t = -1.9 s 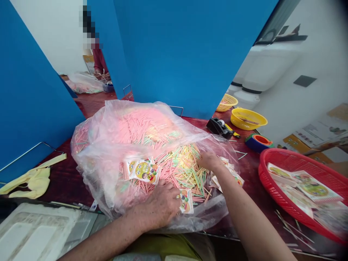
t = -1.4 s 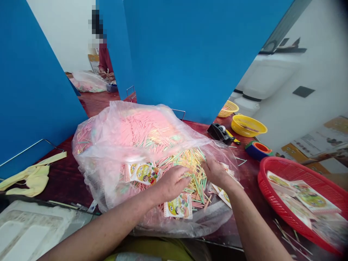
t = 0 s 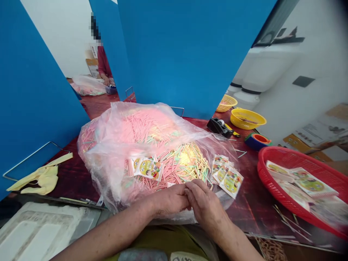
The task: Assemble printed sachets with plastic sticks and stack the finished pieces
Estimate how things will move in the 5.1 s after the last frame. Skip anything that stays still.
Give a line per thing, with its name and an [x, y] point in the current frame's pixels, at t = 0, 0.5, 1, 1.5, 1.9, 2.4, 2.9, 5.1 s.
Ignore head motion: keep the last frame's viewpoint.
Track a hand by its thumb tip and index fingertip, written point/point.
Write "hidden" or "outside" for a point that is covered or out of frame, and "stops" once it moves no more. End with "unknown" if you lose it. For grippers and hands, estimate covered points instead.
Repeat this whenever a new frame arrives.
printed sachet: [182, 196] [182, 196] [182, 196] [182, 196] [181, 196] [183, 194] [187, 194] [229, 180]
bunch of plastic sticks: [191, 168] [202, 176] [202, 183] [202, 193] [198, 192] [204, 181] [197, 185] hidden
left hand: [195, 201]/[192, 205] [194, 175]/[192, 179] [193, 204]/[193, 203] [185, 189]/[184, 188] [185, 187]/[182, 190] [190, 182]/[184, 185] [187, 186]/[195, 183] [195, 162]/[194, 166]
right hand: [192, 187]/[185, 182] [201, 175]/[200, 182] [190, 192]/[184, 192] [208, 194]/[203, 198] [202, 192]/[198, 193] [214, 186]/[211, 183] [216, 195]/[205, 179] [182, 178]/[181, 174]

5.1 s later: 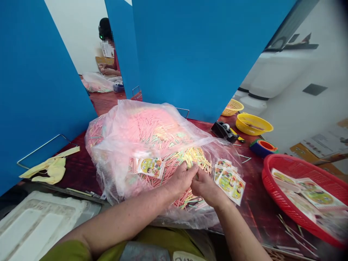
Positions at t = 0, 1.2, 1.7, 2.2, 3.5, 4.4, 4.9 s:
printed sachet: [151, 166] [151, 166] [173, 188] [175, 180] [176, 179] [228, 185] [233, 183]
bunch of plastic sticks: [191, 167] [194, 204] [211, 194] [205, 183] [191, 177] hidden hidden
left hand: [199, 164]/[197, 168] [199, 218]/[202, 220] [178, 186]/[172, 179] [179, 178]/[173, 179] [179, 174]/[186, 169] [185, 185]/[185, 188] [188, 190]/[186, 193]
right hand: [185, 179]/[184, 175] [198, 206]/[189, 199] [216, 195]/[212, 195] [212, 186]/[205, 183] [214, 183]/[196, 158] [223, 167]/[224, 165] [200, 174]/[206, 174]

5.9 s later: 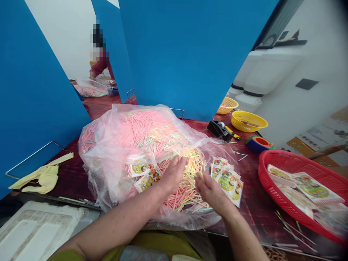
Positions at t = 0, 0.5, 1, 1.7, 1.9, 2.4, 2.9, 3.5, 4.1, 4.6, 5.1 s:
printed sachet: [148, 181] [148, 181] [148, 181] [148, 181] [149, 180] [155, 174] [172, 185] [170, 192] [169, 192] [172, 189] [170, 180]
bunch of plastic sticks: [184, 161] [181, 167] [191, 176] [205, 189] [203, 191] [199, 188] [203, 194] [180, 189] [181, 182] [177, 189] hidden
left hand: [185, 157]/[186, 164] [188, 166]/[186, 169] [180, 161]/[185, 171] [183, 199]/[184, 191] [156, 180]/[150, 173] [161, 175]/[160, 174] [179, 189]/[172, 190] [172, 194]/[168, 192] [173, 186]/[164, 196] [174, 189]/[179, 188] [168, 181]/[175, 175]
right hand: [194, 175]/[198, 183] [183, 170]/[181, 161] [179, 179]/[174, 181] [203, 188]/[201, 191] [205, 189]/[204, 194] [209, 190]/[206, 186] [211, 194]/[208, 194] [188, 190]/[183, 189] [196, 192]/[186, 185] [190, 202]/[175, 193] [204, 172]/[203, 174]

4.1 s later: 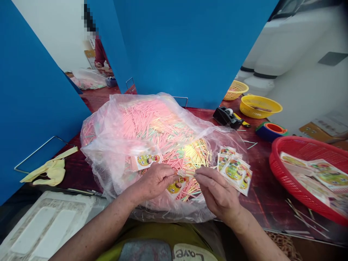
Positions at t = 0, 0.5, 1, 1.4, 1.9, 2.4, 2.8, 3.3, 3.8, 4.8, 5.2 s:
printed sachet: [175, 185] [178, 184] [176, 174] [179, 176] [175, 190] [232, 164] [233, 174] stops
bunch of plastic sticks: [188, 173] [183, 181] hidden hidden hidden hidden hidden hidden hidden hidden hidden
bunch of plastic sticks: hidden hidden hidden hidden hidden hidden hidden hidden [185, 154] [175, 171] [178, 167]
left hand: [179, 178]/[169, 187] [179, 181]/[185, 180] [173, 173]/[181, 167] [181, 175]/[188, 168] [177, 180]/[185, 172] [174, 174]/[176, 175] [180, 178]/[181, 181] [182, 179]/[182, 183] [192, 151]/[194, 158] [185, 169]/[184, 170] [187, 162]/[187, 161]
right hand: [203, 183]/[193, 177] [198, 194]/[181, 185] [211, 162]/[210, 164] [192, 169]/[191, 174] [194, 186]/[192, 166] [218, 161]/[215, 159] [201, 156]/[200, 156] [202, 155]/[200, 156] [184, 165]/[183, 165] [201, 157]/[200, 160] [190, 159]/[194, 167]

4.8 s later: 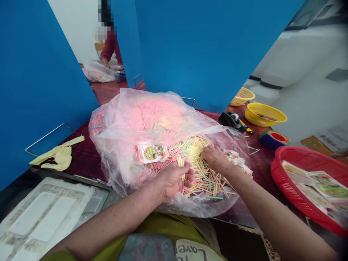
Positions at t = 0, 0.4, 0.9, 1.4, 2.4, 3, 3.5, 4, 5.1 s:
printed sachet: [153, 153] [153, 153] [153, 153] [153, 153] [157, 152] [197, 186] [198, 189] [194, 177] [197, 177]
bunch of plastic sticks: [181, 167] [184, 163] [186, 162] [195, 168] [212, 182] [209, 188] [207, 182] [204, 172] hidden
left hand: [191, 166]/[190, 167] [193, 160]/[194, 159] [182, 148]/[185, 151] [193, 195]/[193, 196] [163, 148]/[163, 152] [201, 185]/[198, 188] [202, 183]/[195, 190] [191, 174]/[199, 172] [193, 177]/[198, 172]
right hand: [205, 157]/[204, 160] [196, 157]/[199, 166] [196, 171]/[192, 169] [188, 183]/[182, 181] [216, 183]/[214, 185] [218, 190]/[212, 189] [221, 195]/[210, 189] [217, 175]/[208, 165] [211, 175]/[204, 171]

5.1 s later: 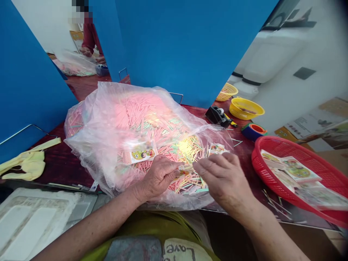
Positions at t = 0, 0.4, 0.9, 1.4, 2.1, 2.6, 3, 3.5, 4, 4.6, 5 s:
printed sachet: [183, 175] [189, 180] [221, 166] [227, 165] stops
printed sachet: [141, 154] [141, 154] [141, 154] [141, 154] [141, 154] [141, 154] [141, 154] [139, 152] [142, 150] [180, 183] [175, 181]
bunch of plastic sticks: hidden hidden hidden hidden [183, 150] [178, 153] [179, 160] [201, 178] [203, 175] [202, 173] [186, 174]
left hand: [181, 174]/[187, 168] [181, 179]/[190, 169] [155, 149]/[156, 144] [168, 162]/[170, 159] [189, 147]/[192, 151] [185, 151]/[188, 155] [184, 165]/[182, 172] [156, 165]/[154, 165] [143, 138]/[141, 140] [184, 175]/[179, 179] [177, 171]/[172, 179]
right hand: [198, 170]/[192, 167] [198, 182]/[200, 159] [222, 165]/[221, 164] [187, 148]/[185, 147] [182, 162]/[184, 169] [179, 161]/[177, 165] [191, 162]/[188, 154] [202, 174]/[199, 176] [210, 174]/[208, 174] [212, 179]/[207, 175] [200, 182]/[191, 179]

